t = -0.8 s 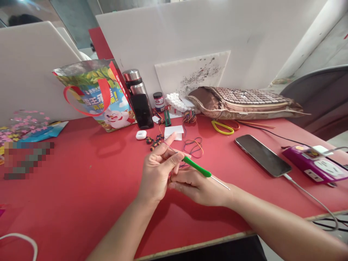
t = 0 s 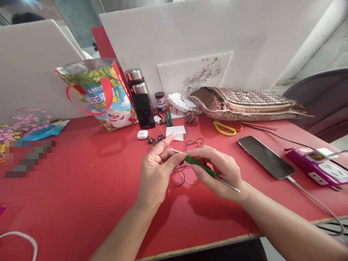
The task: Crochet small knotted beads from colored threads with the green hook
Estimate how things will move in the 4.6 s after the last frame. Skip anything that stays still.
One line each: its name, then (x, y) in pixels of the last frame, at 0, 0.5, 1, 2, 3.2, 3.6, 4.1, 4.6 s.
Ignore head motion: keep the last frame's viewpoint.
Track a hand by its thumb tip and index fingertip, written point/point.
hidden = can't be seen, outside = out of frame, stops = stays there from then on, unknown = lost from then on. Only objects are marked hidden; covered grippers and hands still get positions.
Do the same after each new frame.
green-handled crochet hook: (200, 166) (206, 161) (205, 160) (204, 162) (210, 156) (211, 155) (208, 154) (212, 152)
left hand: (186, 149)/(175, 133) (182, 149)/(177, 136) (184, 150)/(174, 130) (187, 156)/(171, 129) (181, 152)/(166, 128) (181, 152)/(167, 129) (186, 157)/(173, 131) (182, 154)/(168, 129)
right hand: (189, 167)/(185, 157) (199, 158)/(190, 153) (202, 157)/(191, 154) (199, 163)/(191, 154) (207, 155)/(197, 149) (209, 153)/(198, 149) (207, 149)/(196, 149) (210, 148)/(200, 147)

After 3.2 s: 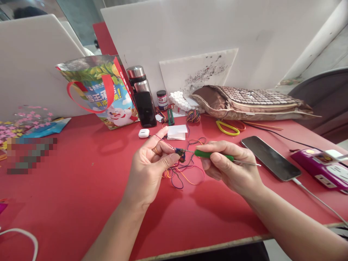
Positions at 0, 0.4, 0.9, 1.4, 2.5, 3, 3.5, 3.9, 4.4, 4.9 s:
green-handled crochet hook: (214, 156) (215, 155) (213, 155) (216, 153) (226, 154) (227, 155) (214, 154) (208, 153) (211, 156) (212, 154)
small crocheted bead with trailing multicolored thread: (181, 155) (180, 155) (184, 157) (182, 156) (183, 165) (183, 167) (188, 161) (187, 155) (190, 158) (185, 155)
left hand: (184, 152)/(168, 127) (184, 152)/(169, 127) (189, 157)/(175, 130) (185, 153)/(170, 128) (188, 161)/(182, 133) (188, 163)/(185, 136) (194, 158)/(182, 131) (190, 152)/(176, 129) (194, 153)/(178, 133) (190, 153)/(174, 131)
right hand: (212, 155)/(201, 149) (213, 153)/(202, 149) (211, 149)/(200, 148) (214, 148)/(204, 147) (224, 149)/(214, 150) (224, 150)/(213, 150) (215, 146)/(205, 149) (206, 146)/(198, 148) (209, 147)/(198, 149) (211, 151)/(195, 147)

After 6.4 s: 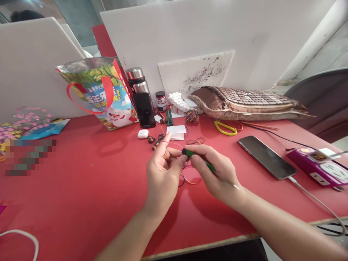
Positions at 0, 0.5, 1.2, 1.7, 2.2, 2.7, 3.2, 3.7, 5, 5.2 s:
green-handled crochet hook: (200, 160) (204, 156) (219, 157) (217, 156) (219, 177) (212, 162) (204, 167) (214, 156) (224, 153) (223, 155)
small crocheted bead with trailing multicolored thread: (184, 154) (186, 161) (198, 180) (191, 172) (193, 168) (190, 167) (188, 158) (197, 171) (189, 170) (187, 167)
left hand: (188, 151)/(168, 130) (193, 163)/(184, 136) (200, 176)/(201, 147) (196, 169)/(196, 141) (195, 164)/(189, 135) (193, 168)/(186, 133) (194, 158)/(183, 131) (198, 169)/(197, 141) (191, 166)/(187, 138) (190, 163)/(186, 138)
right hand: (192, 158)/(184, 151) (202, 144)/(192, 151) (210, 142)/(205, 165) (214, 141)/(202, 160) (198, 168)/(185, 159) (202, 157)/(193, 162) (192, 165)/(184, 152) (207, 140)/(201, 161) (210, 141)/(207, 159) (209, 143)/(204, 160)

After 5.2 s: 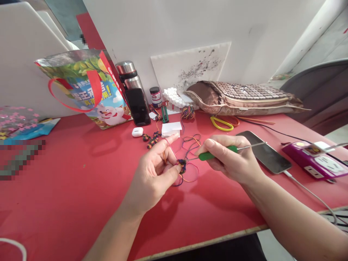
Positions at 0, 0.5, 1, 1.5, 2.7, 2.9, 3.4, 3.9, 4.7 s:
green-handled crochet hook: (218, 153) (203, 184) (205, 181) (200, 187) (209, 175) (210, 165) (217, 156) (215, 156) (210, 155)
small crocheted bead with trailing multicolored thread: (182, 166) (178, 163) (177, 159) (176, 161) (175, 159) (175, 160) (178, 166) (184, 166) (182, 163)
left hand: (184, 162)/(180, 136) (183, 159)/(179, 136) (181, 154)/(173, 128) (179, 158)/(176, 135) (175, 160)/(179, 137) (176, 160)/(180, 141) (176, 163)/(185, 141) (185, 162)/(186, 140) (182, 159)/(180, 142)
right hand: (203, 141)/(199, 159) (181, 176)/(177, 163) (187, 169)/(180, 164) (180, 177)/(174, 164) (189, 163)/(184, 169) (192, 158)/(194, 170) (199, 149)/(207, 165) (202, 147)/(201, 161) (197, 153)/(199, 160)

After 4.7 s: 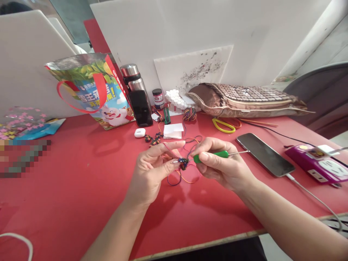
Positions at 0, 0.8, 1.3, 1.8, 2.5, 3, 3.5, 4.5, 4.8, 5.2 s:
green-handled crochet hook: (211, 157) (207, 156) (211, 155) (209, 162) (210, 151) (207, 158) (207, 151) (204, 156) (204, 157) (205, 160)
small crocheted bead with trailing multicolored thread: (184, 164) (185, 162) (186, 157) (183, 163) (184, 154) (184, 162) (185, 154) (182, 154) (180, 155) (182, 158)
left hand: (184, 159)/(182, 144) (183, 156)/(182, 144) (185, 156)/(180, 134) (181, 155)/(175, 130) (183, 152)/(176, 138) (190, 157)/(181, 134) (186, 156)/(182, 138) (181, 148)/(171, 132) (185, 152)/(168, 129) (188, 154)/(167, 128)
right hand: (199, 154)/(201, 161) (194, 155)/(194, 158) (198, 154)/(197, 155) (197, 166)/(196, 164) (199, 150)/(196, 148) (197, 160)/(194, 160) (196, 149)/(192, 149) (191, 152)/(189, 151) (193, 152)/(189, 151) (192, 157)/(187, 154)

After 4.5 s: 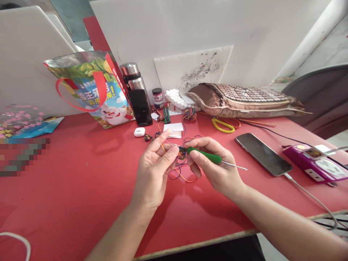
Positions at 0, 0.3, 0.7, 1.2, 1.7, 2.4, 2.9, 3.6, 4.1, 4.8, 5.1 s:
green-handled crochet hook: (204, 155) (204, 156) (205, 158) (205, 164) (207, 157) (212, 154) (216, 153) (225, 152) (226, 151) (230, 151) (222, 150)
small crocheted bead with trailing multicolored thread: (182, 153) (180, 154) (182, 157) (182, 158) (179, 155) (179, 155) (180, 156) (185, 165) (187, 167) (190, 171) (189, 164)
left hand: (182, 147)/(171, 131) (185, 151)/(168, 128) (188, 153)/(167, 127) (186, 152)/(170, 125) (185, 154)/(169, 125) (185, 154)/(166, 125) (185, 154)/(168, 125) (190, 163)/(178, 129) (192, 164)/(183, 134) (196, 170)/(188, 135) (194, 161)/(180, 130)
right hand: (191, 151)/(189, 149) (193, 151)/(189, 150) (192, 155)/(187, 153) (194, 164)/(186, 156) (199, 153)/(192, 149) (203, 151)/(196, 149) (207, 149)/(199, 149) (218, 147)/(209, 151) (219, 146)/(211, 152) (221, 146)/(215, 154) (213, 142)/(208, 151)

